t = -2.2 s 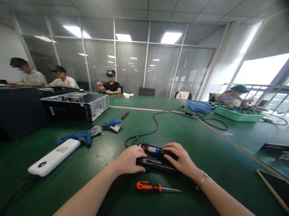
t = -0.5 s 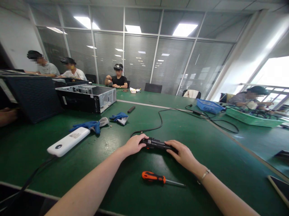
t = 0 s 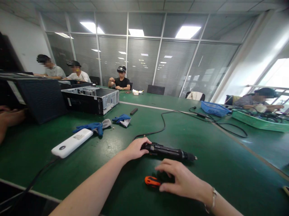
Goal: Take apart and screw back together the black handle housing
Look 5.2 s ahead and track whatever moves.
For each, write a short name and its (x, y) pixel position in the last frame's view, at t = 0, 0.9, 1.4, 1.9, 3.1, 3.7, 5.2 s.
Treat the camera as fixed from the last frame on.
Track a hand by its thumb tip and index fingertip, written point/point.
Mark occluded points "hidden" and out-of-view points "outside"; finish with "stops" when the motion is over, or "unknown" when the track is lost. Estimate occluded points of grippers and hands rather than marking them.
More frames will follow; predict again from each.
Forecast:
orange and black hand screwdriver: (156, 182) (170, 154) (170, 156) (169, 154) (174, 157) (175, 159) (183, 152)
black handle housing cover: (163, 150) (162, 152) (161, 153) (161, 152) (165, 157) (165, 157) (169, 157)
corded electric screwdriver body: (168, 154) (167, 158) (167, 159) (166, 158) (171, 163) (168, 163) (174, 163)
left hand: (148, 153)/(151, 145) (155, 159)/(160, 148) (155, 158)/(160, 148) (156, 159)/(160, 148) (159, 166)/(164, 153) (159, 166)/(164, 153) (158, 167)/(163, 148)
right hand: (162, 185)/(157, 170) (171, 159)/(175, 150) (171, 159)/(173, 150) (174, 160)/(173, 150) (176, 163)/(181, 149) (174, 162)/(179, 150) (182, 155)/(198, 144)

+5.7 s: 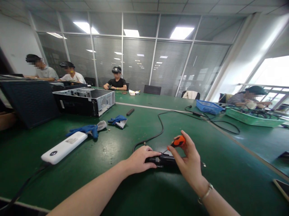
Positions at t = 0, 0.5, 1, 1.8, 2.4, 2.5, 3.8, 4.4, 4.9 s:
orange and black hand screwdriver: (174, 145) (169, 138) (166, 138) (167, 138) (168, 140) (170, 141) (150, 141) (151, 144) (151, 141)
black handle housing cover: (166, 159) (167, 160) (165, 156) (164, 157) (165, 157) (165, 157) (174, 158) stops
corded electric screwdriver body: (171, 164) (172, 165) (170, 161) (169, 161) (170, 163) (170, 163) (179, 161) stops
left hand: (156, 169)/(161, 155) (156, 169)/(160, 155) (156, 163)/(160, 151) (156, 164)/(159, 152) (157, 165)/(155, 152) (157, 165)/(156, 151) (154, 160)/(153, 159) stops
right hand: (172, 147)/(181, 132) (169, 138)/(173, 124) (169, 141)/(172, 127) (167, 142)/(173, 127) (169, 143)/(175, 129) (171, 144)/(180, 129) (151, 148)/(149, 133) (151, 149)/(150, 137) (152, 149)/(152, 134)

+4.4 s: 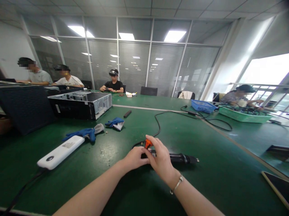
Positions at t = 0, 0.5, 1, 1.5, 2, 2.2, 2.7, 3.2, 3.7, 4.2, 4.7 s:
orange and black hand screwdriver: (148, 145) (148, 142) (147, 143) (147, 142) (146, 142) (152, 143) (156, 186) (158, 184) stops
black handle housing cover: (172, 157) (172, 157) (172, 158) (173, 157) (164, 156) (161, 156) (163, 157) (161, 156) (163, 150) (225, 144) (231, 145)
corded electric screwdriver body: (174, 159) (174, 159) (174, 160) (174, 160) (177, 161) (178, 161) (166, 161) (163, 159) (168, 153) (227, 147) (234, 149)
right hand: (147, 149)/(145, 137) (148, 149)/(148, 134) (149, 149)/(148, 135) (149, 149)/(148, 134) (149, 150)/(147, 135) (152, 151)/(155, 135) (159, 189)/(148, 182) (170, 164)/(165, 156) (180, 159)/(175, 149) (231, 149)/(234, 154) (237, 149)/(241, 151)

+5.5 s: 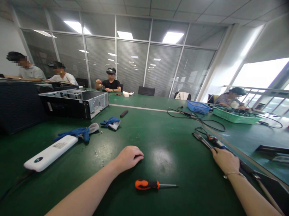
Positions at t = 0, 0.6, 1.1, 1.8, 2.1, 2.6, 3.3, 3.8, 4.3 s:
black handle housing cover: (205, 142) (155, 155) (155, 163) (155, 163) (155, 163) (154, 162) (150, 148) stops
corded electric screwdriver body: (223, 148) (223, 148) (235, 159) (195, 141) (163, 142) (156, 151) (154, 153) stops
left hand: (143, 158)/(145, 159) (144, 167)/(146, 148) (145, 173)/(146, 158) (145, 173)/(147, 158) (144, 173)/(146, 159) (144, 171)/(147, 157) (138, 154)/(142, 142) (133, 153)/(139, 144) (134, 153)/(140, 144)
right hand: (212, 149)/(213, 151) (166, 160)/(161, 153) (203, 144)/(207, 139) (201, 148)/(200, 144) (172, 148)/(168, 142) (163, 154)/(158, 149) (162, 153)/(159, 145) stops

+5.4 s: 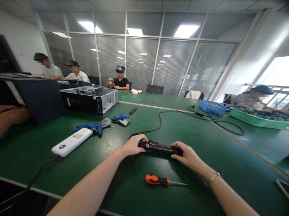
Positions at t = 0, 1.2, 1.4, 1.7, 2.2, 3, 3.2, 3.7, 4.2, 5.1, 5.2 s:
orange and black hand screwdriver: (163, 181) (168, 144) (168, 147) (165, 149) (164, 147) (164, 149) (166, 148) (167, 149) (166, 152) (168, 151) (168, 148)
left hand: (143, 151)/(147, 142) (150, 153)/(155, 143) (150, 153)/(155, 143) (150, 153)/(155, 143) (150, 154)/(155, 143) (154, 156)/(157, 145) stops
right hand: (173, 155)/(170, 147) (166, 149)/(169, 136) (166, 150)/(168, 139) (164, 153)/(164, 142) (165, 151)/(165, 140) (167, 153)/(167, 142) (167, 152)/(167, 143) (168, 155)/(171, 144) (167, 156)/(169, 146) (169, 154)/(171, 145) (171, 154)/(173, 143)

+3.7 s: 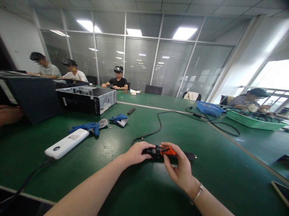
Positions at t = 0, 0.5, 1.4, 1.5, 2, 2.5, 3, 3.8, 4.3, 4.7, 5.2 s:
orange and black hand screwdriver: (166, 151) (165, 154) (167, 153) (167, 150) (166, 149) (177, 146) (174, 143) (170, 145) stops
black handle housing cover: (157, 151) (157, 151) (158, 152) (158, 151) (158, 151) (163, 152) (164, 158) stops
corded electric screwdriver body: (162, 157) (161, 157) (162, 157) (163, 156) (164, 156) (168, 157) (169, 163) stops
left hand: (152, 159)/(156, 148) (152, 159)/(156, 147) (152, 159)/(156, 147) (152, 159)/(156, 147) (152, 159)/(156, 147) (152, 160)/(156, 148) (154, 164)/(161, 152) stops
right hand: (166, 157)/(169, 146) (165, 158)/(168, 149) (168, 157)/(170, 147) (169, 156)/(172, 145) (169, 156)/(171, 143) (174, 151)/(189, 139) (171, 148)/(182, 134) (170, 149)/(176, 135) (170, 150)/(177, 136) (171, 152)/(177, 140) (171, 151)/(177, 137)

